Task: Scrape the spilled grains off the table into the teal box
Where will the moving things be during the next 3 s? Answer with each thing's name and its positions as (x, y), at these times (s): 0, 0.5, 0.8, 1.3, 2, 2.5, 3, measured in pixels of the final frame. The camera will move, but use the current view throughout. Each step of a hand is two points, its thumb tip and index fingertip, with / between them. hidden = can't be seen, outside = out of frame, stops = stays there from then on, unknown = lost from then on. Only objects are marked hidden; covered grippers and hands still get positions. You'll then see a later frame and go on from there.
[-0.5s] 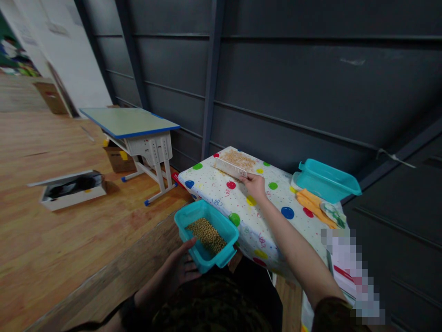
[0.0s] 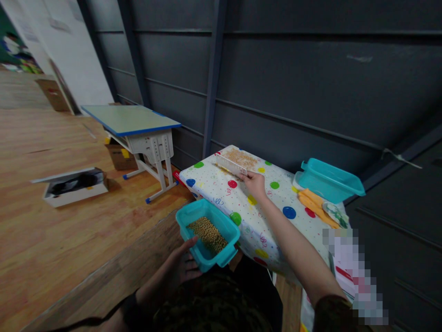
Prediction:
white slotted plastic scraper: (230, 167) (231, 167) (232, 171) (229, 169) (243, 172) (244, 188) (241, 206)
right hand: (240, 175)/(237, 176) (240, 175)/(237, 176) (240, 177)/(237, 178) (239, 178)/(236, 177) (252, 180)/(249, 179) (255, 197)/(249, 193) (259, 221)/(250, 213)

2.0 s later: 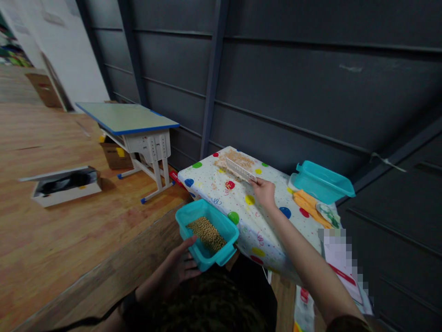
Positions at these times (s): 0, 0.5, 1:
white slotted plastic scraper: (240, 172) (241, 188) (239, 206)
right hand: (250, 181)/(246, 180) (252, 197)/(246, 193) (256, 220)/(247, 213)

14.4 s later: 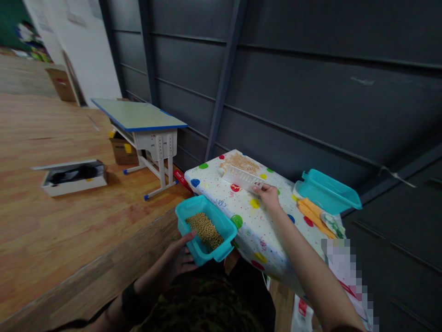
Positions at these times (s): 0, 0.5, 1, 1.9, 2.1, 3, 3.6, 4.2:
white slotted plastic scraper: (243, 179) (245, 184) (247, 186) (252, 207) (251, 217) (260, 214) (258, 212) (247, 219)
right hand: (251, 186)/(252, 188) (252, 190)/(254, 191) (254, 196)/(254, 200) (260, 220)/(258, 220) (261, 230)/(257, 231) (267, 229)/(265, 237) (266, 227)/(263, 232) (259, 232)/(255, 232)

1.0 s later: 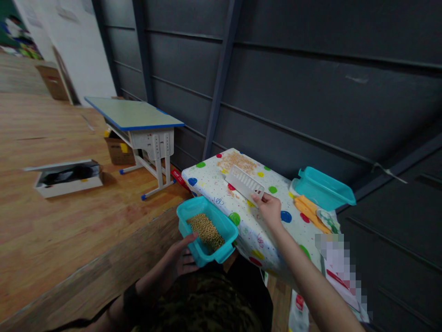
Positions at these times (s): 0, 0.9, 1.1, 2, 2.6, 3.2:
white slotted plastic scraper: (244, 184) (250, 205) (248, 214) (257, 211) (255, 209) (245, 217)
left hand: (197, 233)/(201, 241) (202, 233)/(205, 238) stops
right hand: (252, 194)/(251, 197) (257, 218)/(256, 217) (258, 228)/(255, 229) (264, 226)/(262, 234) (263, 224)/(260, 229) (256, 229)/(252, 229)

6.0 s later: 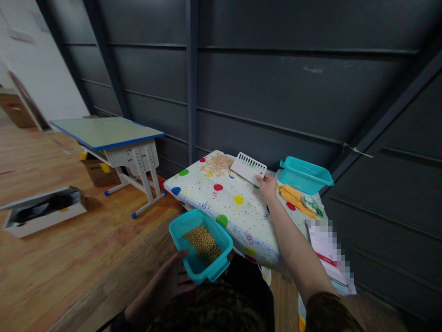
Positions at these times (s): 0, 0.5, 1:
white slotted plastic scraper: (248, 169) (245, 168) (228, 171)
right hand: (256, 176)/(256, 174) (252, 175)/(252, 175) (239, 179)/(238, 182)

